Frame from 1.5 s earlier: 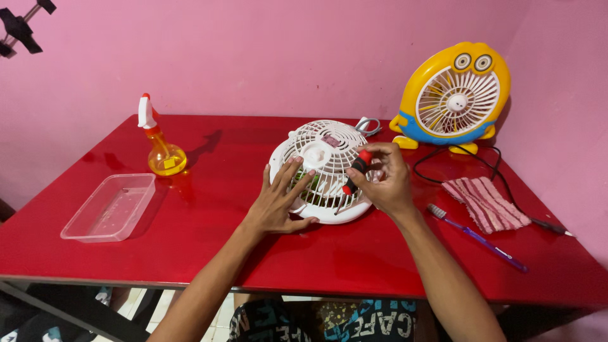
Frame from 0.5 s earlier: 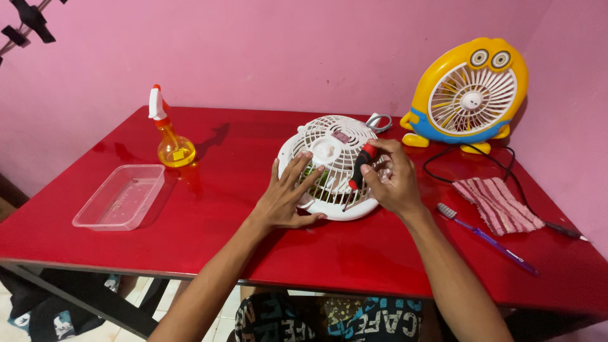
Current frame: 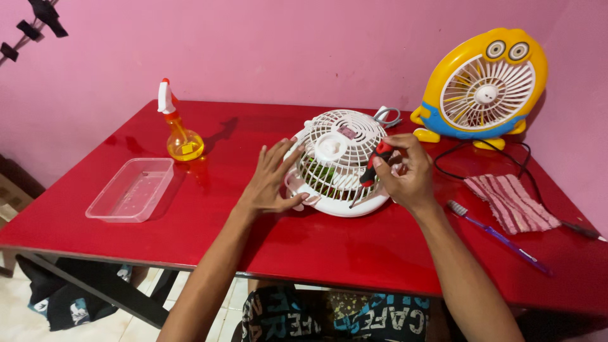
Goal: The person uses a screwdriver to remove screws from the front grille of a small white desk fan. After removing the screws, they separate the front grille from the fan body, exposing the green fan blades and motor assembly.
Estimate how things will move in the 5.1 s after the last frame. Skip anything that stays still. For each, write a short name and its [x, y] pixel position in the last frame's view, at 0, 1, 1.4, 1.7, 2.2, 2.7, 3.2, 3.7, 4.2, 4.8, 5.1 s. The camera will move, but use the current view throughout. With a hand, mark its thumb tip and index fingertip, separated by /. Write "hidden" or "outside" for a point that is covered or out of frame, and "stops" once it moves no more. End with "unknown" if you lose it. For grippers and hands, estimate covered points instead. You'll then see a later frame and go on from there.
red and black screwdriver: [372, 170] [389, 163] [400, 158] [389, 163] [400, 154] [368, 173] [369, 179] [367, 183] [373, 183] [370, 184] [365, 183]
left hand: [304, 198]/[300, 148] [301, 198]/[299, 161] [310, 206]/[311, 172] [317, 197]/[316, 173] [312, 184]/[320, 171] [318, 213]/[333, 183] [338, 220]/[351, 190] [338, 224]/[353, 195] stops
right hand: [377, 158]/[389, 143] [396, 146]/[411, 132] [409, 143]/[426, 128] [399, 148]/[417, 132] [418, 145]/[442, 130] [381, 160]/[397, 141] [364, 170]/[383, 150] [359, 177]/[370, 158] [367, 169]/[383, 158] [360, 175]/[370, 159] [360, 178]/[380, 149]

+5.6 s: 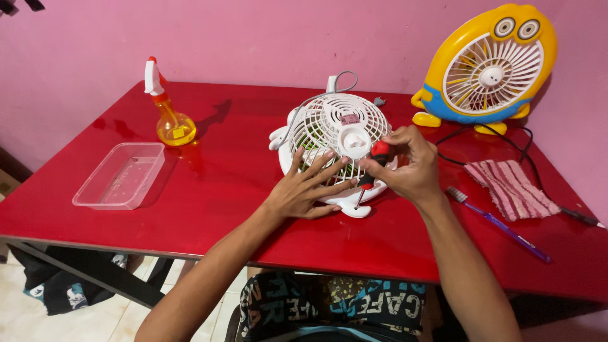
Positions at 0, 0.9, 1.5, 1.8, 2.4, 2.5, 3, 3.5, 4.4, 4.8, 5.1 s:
right hand: [363, 161]/[388, 144] [366, 163]/[374, 132] [369, 161]/[374, 138] [367, 151]/[387, 138] [361, 157]/[380, 135] [363, 158]/[377, 135] [363, 155]/[372, 134] [366, 157]/[377, 132] [369, 152]/[388, 134] [366, 155]/[380, 137] [373, 159]/[376, 136]

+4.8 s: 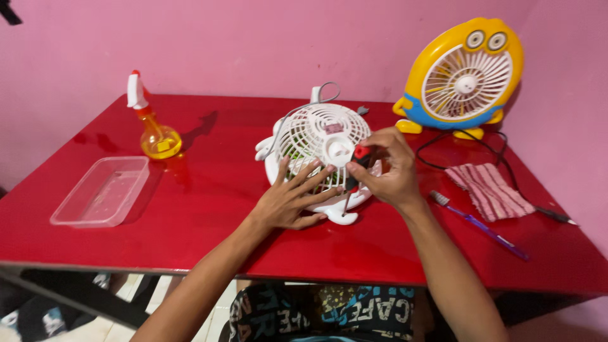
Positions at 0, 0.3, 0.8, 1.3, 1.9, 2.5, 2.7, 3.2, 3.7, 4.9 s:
left hand: [325, 217]/[339, 190] [325, 217]/[339, 189] [323, 216]/[339, 191] [323, 216]/[339, 192] [324, 217]/[339, 192] [324, 216]/[339, 192] [324, 217]/[339, 192] [324, 218]/[339, 193] [323, 217]/[339, 192] [293, 209]/[289, 149]
right hand: [351, 163]/[364, 145] [358, 167]/[359, 145] [357, 171]/[363, 147] [361, 166]/[370, 145] [361, 171]/[368, 147] [360, 167]/[370, 143] [354, 164]/[371, 143] [352, 168]/[371, 146] [353, 168]/[370, 149] [348, 172]/[363, 145]

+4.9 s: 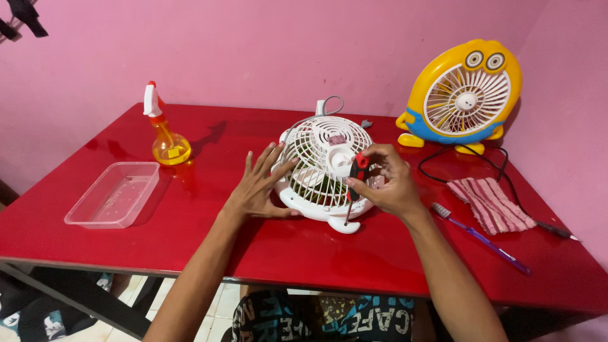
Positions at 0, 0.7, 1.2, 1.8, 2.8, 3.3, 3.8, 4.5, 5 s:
red and black screwdriver: [356, 181] [379, 175] [390, 162] [375, 169] [365, 175] [350, 178] [356, 177] stops
left hand: [295, 216]/[293, 158] [312, 217]/[314, 167] [288, 185]/[285, 151] [307, 213]/[307, 164] [320, 211]/[323, 173] [317, 204]/[324, 173] [304, 187]/[308, 160] [280, 186]/[284, 150] [292, 195]/[292, 153]
right hand: [349, 181]/[364, 156] [368, 166]/[390, 150] [389, 154]/[426, 141] [371, 163]/[402, 145] [355, 173]/[381, 152] [347, 176]/[359, 159] [353, 168]/[369, 152] [362, 165]/[371, 149] [365, 166]/[372, 147]

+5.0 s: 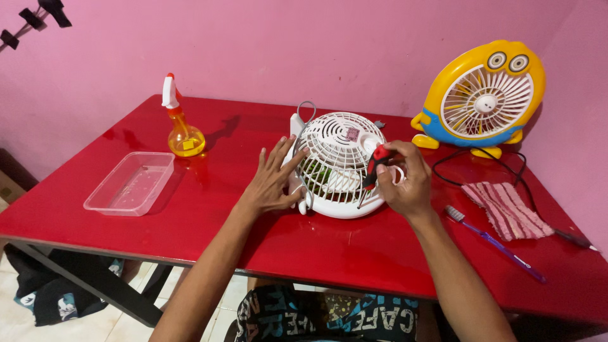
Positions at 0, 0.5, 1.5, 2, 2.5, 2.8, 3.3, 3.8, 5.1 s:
red and black screwdriver: [372, 171] [384, 165] [383, 166] [373, 173] [372, 175] [370, 175] [365, 174] [372, 175] [372, 174]
left hand: [304, 191]/[305, 148] [308, 205]/[314, 157] [328, 213]/[333, 168] stops
right hand: [379, 164]/[388, 145] [379, 160]/[393, 139] [383, 161]/[406, 141] [373, 167]/[394, 148] [372, 169]/[393, 150] [361, 171]/[388, 151] [364, 171]/[379, 149] [377, 167]/[389, 150] [370, 170]/[388, 153]

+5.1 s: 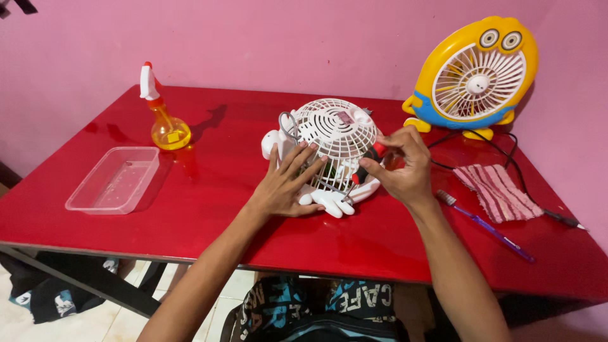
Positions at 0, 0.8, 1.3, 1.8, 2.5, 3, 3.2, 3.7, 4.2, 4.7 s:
left hand: [322, 209]/[323, 159] [321, 210]/[324, 160] [322, 210]/[324, 160] [321, 211]/[323, 160] [321, 211]/[323, 159] [316, 205]/[321, 158] [310, 192]/[311, 148] [298, 179]/[290, 138] [301, 183]/[295, 141] [306, 184]/[308, 148]
right hand: [364, 161]/[382, 144] [365, 157]/[369, 135] [361, 163]/[367, 137] [354, 166]/[365, 137] [356, 160]/[369, 137] [350, 163]/[364, 133] [359, 162]/[367, 130] [367, 155]/[374, 132] [371, 155]/[383, 135] [375, 153]/[379, 131]

